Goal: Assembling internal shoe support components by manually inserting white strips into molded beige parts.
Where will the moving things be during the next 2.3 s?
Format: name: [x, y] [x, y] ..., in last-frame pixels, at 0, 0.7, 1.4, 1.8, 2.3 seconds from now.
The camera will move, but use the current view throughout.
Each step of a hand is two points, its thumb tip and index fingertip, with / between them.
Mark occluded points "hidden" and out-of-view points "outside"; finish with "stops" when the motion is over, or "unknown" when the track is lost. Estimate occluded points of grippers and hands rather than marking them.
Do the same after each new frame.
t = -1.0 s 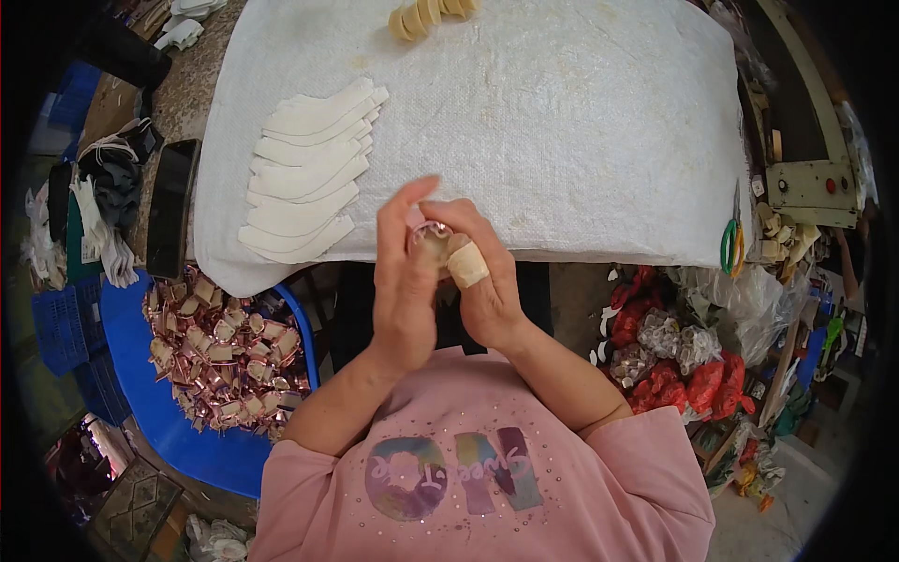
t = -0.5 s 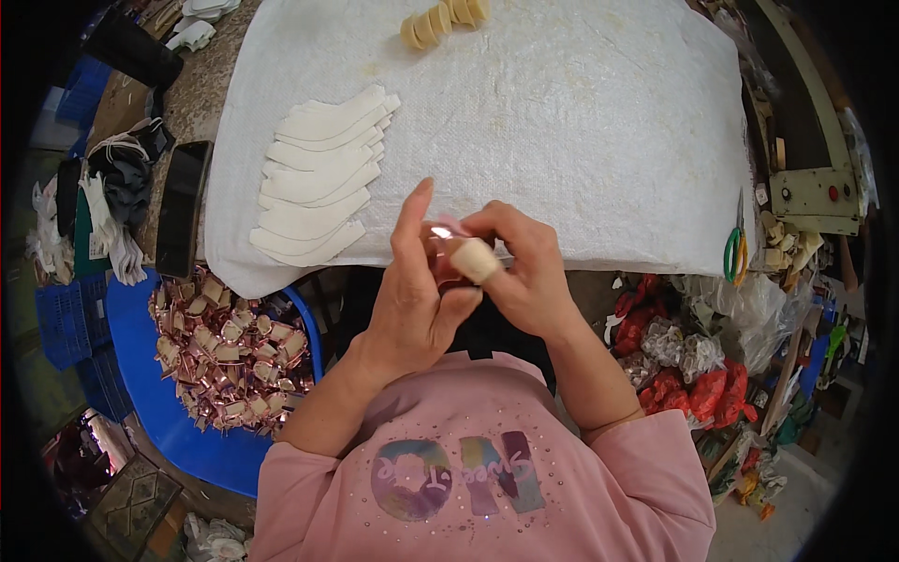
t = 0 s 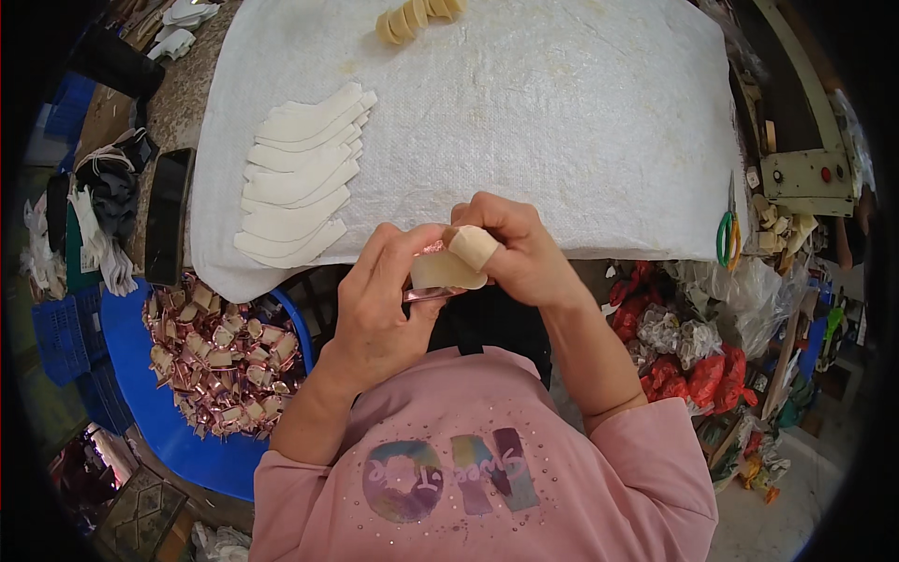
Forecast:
beige molded part with shiny pink wrap: [441, 270] [437, 255] [257, 268] [148, 392] hidden
curved white strip: [292, 254] [292, 254] [292, 254] [292, 254] [265, 234]
left hand: [447, 281]/[441, 231] [460, 252]/[419, 234] [274, 270]/[240, 256] [153, 360]/[129, 367] [295, 240]/[256, 205]
right hand: [455, 239]/[460, 248] [457, 222]/[433, 216] [397, 207]/[383, 182] [330, 185]/[311, 162] [297, 181]/[275, 179]

